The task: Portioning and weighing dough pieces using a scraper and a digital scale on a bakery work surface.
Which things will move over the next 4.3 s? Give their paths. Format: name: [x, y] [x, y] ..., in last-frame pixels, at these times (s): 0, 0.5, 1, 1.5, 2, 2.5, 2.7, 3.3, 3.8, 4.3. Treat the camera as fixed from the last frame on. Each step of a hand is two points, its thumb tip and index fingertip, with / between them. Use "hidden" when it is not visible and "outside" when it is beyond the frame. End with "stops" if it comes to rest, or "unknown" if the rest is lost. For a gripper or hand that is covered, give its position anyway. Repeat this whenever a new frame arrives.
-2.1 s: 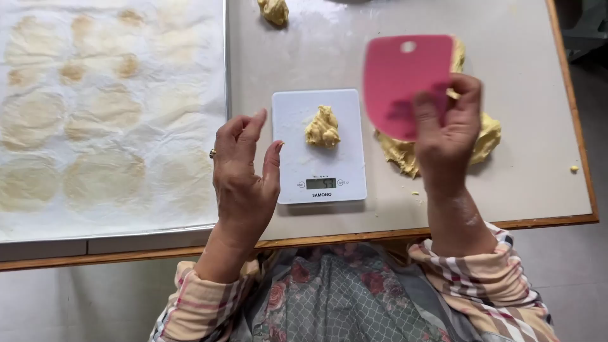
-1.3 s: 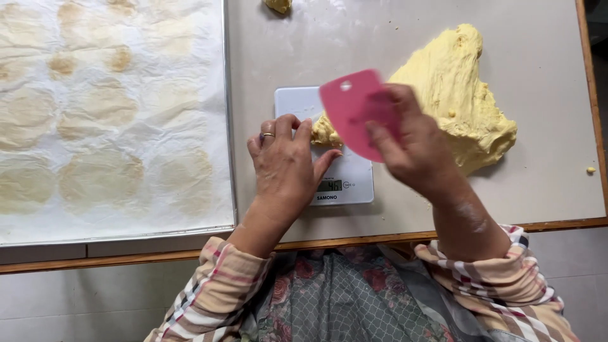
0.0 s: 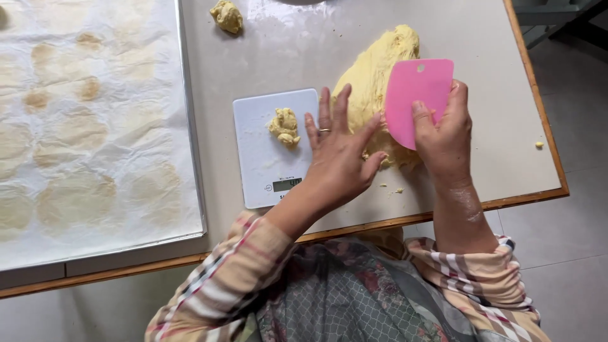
pink plastic dough scraper: [418, 101] [361, 96] [267, 125] [442, 75] [432, 88] [337, 95] [332, 92] [294, 130] [382, 65] [562, 76]
small yellow dough lump: [284, 126] [284, 126] [280, 146] [284, 129] [284, 129] [284, 129] [284, 129] [278, 152] [207, 47] [222, 53]
left hand: [384, 159]/[383, 123] [278, 147]/[266, 143] [282, 153]/[276, 156] [382, 150]/[368, 127] [290, 134]/[294, 105] [281, 161]/[256, 126] [265, 160]/[246, 129] [301, 171]/[248, 135] [232, 68]/[172, 10] [256, 48]/outside
right hand: [419, 104]/[439, 89] [363, 109]/[372, 90] [286, 133]/[280, 120] [437, 77]/[469, 59] [430, 89]/[449, 75] [339, 99]/[346, 69] [336, 95]/[341, 68] [297, 139]/[295, 111] [389, 61]/[402, 45] [560, 83]/[606, 63]

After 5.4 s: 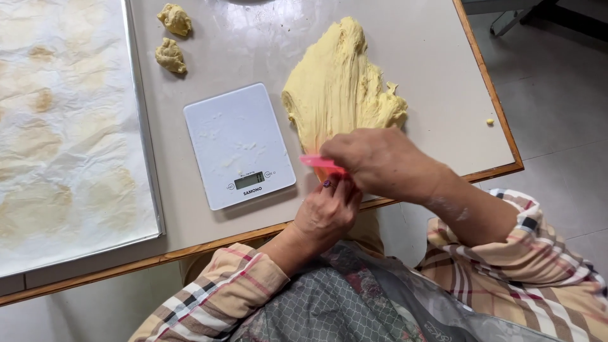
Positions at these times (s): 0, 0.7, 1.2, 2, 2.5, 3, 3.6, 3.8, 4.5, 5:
pink plastic dough scraper: [323, 164] [396, 112] [240, 102] [290, 60] [255, 76] [204, 107] [369, 71] [357, 92] [243, 95] [200, 120]
elongated yellow dough lump: hidden [295, 119] [228, 132] [229, 125] [229, 125] [222, 135] [220, 124] stops
left hand: [357, 191]/[354, 193] [296, 137]/[292, 102] [246, 146]/[177, 80] [190, 146]/[184, 125] [219, 149]/[202, 121] [226, 136]/[218, 141] [336, 149]/[327, 109] [331, 154]/[330, 114] [227, 148]/[214, 133] [231, 144]/[223, 145]
right hand: [339, 157]/[329, 162] [394, 120]/[395, 107] [245, 106]/[250, 86] [287, 63]/[303, 34] [253, 79]/[264, 48] [218, 122]/[215, 102] [363, 68]/[392, 49] [356, 92]/[374, 75] [248, 103]/[248, 71] [215, 124]/[208, 108]

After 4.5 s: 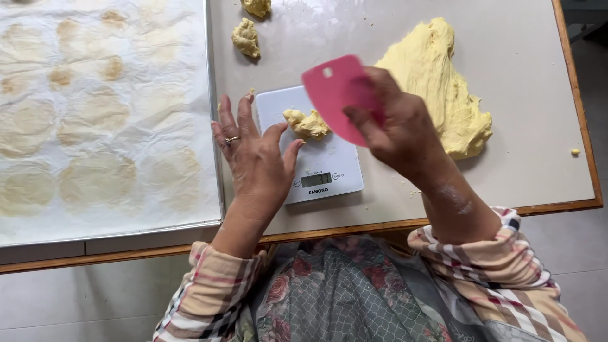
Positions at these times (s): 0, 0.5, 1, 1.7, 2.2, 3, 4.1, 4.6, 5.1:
pink plastic dough scraper: [344, 98] [281, 114] [460, 93] [428, 99] [384, 92] [410, 145] [334, 118] [397, 104] [397, 114]
left hand: [297, 144]/[287, 127] [299, 140]/[291, 140] [386, 154]/[399, 123] [269, 135]/[279, 116] [279, 130]/[287, 110] [389, 172]/[389, 170] [312, 158]/[308, 130] [261, 141]/[253, 112] [248, 143]/[242, 117]
right hand: [350, 107]/[354, 72] [296, 121]/[292, 102] [456, 90]/[480, 77] [426, 99]/[449, 76] [383, 94]/[404, 52] [415, 153]/[413, 114] [341, 119]/[347, 104] [403, 100]/[408, 86] [404, 104]/[410, 95]

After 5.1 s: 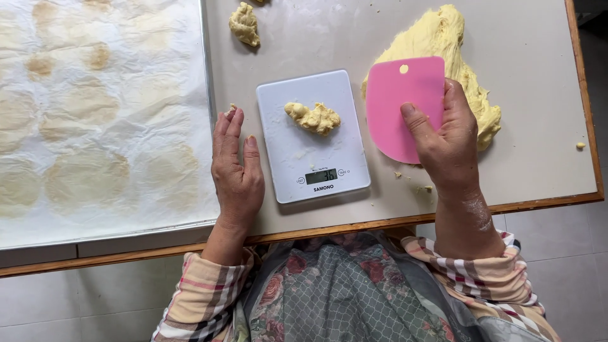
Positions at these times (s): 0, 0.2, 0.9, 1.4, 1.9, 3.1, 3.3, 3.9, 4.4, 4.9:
pink plastic dough scraper: [406, 108] [404, 110] [372, 108] [291, 95] [397, 99] [392, 113] [359, 106] [291, 96] [389, 111] [380, 116]
left hand: [248, 139]/[241, 111] [254, 140]/[245, 111] [290, 122]/[286, 104] [293, 131]/[288, 132] [265, 148]/[265, 126] [283, 138]/[280, 120] [295, 127]/[282, 113] [292, 132]/[287, 131] [271, 138]/[267, 114] [290, 139]/[257, 100]
right hand: [413, 98]/[420, 89] [412, 99]/[420, 92] [373, 107]/[376, 80] [304, 109]/[307, 77] [401, 99]/[416, 69] [397, 110]/[407, 83] [357, 113]/[366, 77] [301, 108]/[303, 77] [394, 107]/[406, 80] [384, 110]/[395, 83]

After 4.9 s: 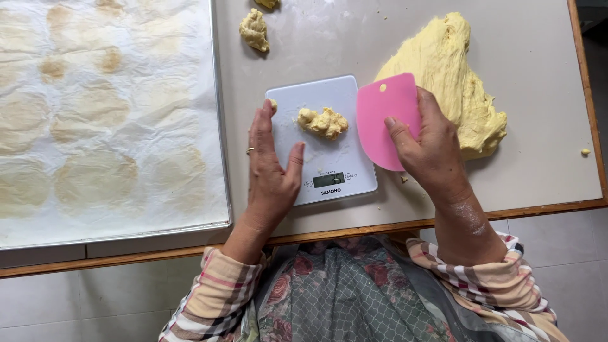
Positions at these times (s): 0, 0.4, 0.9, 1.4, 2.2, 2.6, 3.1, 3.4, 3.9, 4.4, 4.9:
pink plastic dough scraper: [389, 121] [317, 121] [522, 64] [582, 81] [556, 150] [439, 179] [517, 159] [471, 121] [352, 106] [424, 79] [410, 85]
elongated yellow dough lump: [323, 122] [296, 126] outside outside outside stops
pointed yellow dough lump: hidden hidden hidden hidden hidden hidden [461, 196] [339, 118] [325, 126] stops
left hand: [299, 142]/[268, 103] [317, 144]/[269, 107] outside outside [458, 176]/[459, 172] [434, 200]/[442, 196] [456, 204]/[473, 182] [353, 152]/[342, 105] [290, 126]/[263, 85] [279, 136]/[275, 113] [298, 148]/[292, 133]
right hand: [393, 114]/[404, 88] [317, 122]/[326, 97] [532, 69]/[576, 42] [591, 92]/outside [565, 159]/[579, 147] [453, 183]/[453, 179] [509, 164]/[515, 152] [473, 127]/[487, 101] [353, 108]/[359, 81] [422, 81]/[441, 63] [407, 87]/[424, 64]

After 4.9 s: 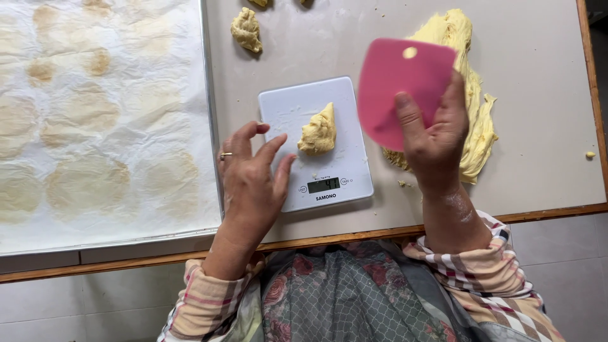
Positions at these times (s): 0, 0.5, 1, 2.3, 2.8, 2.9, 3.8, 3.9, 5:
pink plastic dough scraper: [405, 93] [298, 119] [499, 102] [304, 118] [400, 103] [415, 100] [404, 107] [405, 107] [358, 99]
pointed yellow dough lump: [318, 132] [303, 147] [321, 133] [307, 146] [319, 135] stops
tiny yellow dough scrap: hidden hidden hidden hidden [283, 151] [264, 152] [277, 152] [279, 152] [270, 156]
left hand: [290, 154]/[284, 139] [306, 155]/[299, 154] [423, 169]/[418, 121] [309, 151]/[300, 146] [273, 161]/[274, 149] [254, 161]/[258, 148] [291, 164]/[273, 146] [293, 164]/[276, 147] [273, 167]/[270, 162]
right hand: [401, 95]/[419, 71] [320, 135]/[315, 112] [497, 97]/[532, 77] [311, 132]/[312, 98] [389, 116]/[429, 93] [405, 110]/[449, 85] [399, 113]/[431, 90] [399, 112]/[429, 90] [357, 109]/[371, 78]

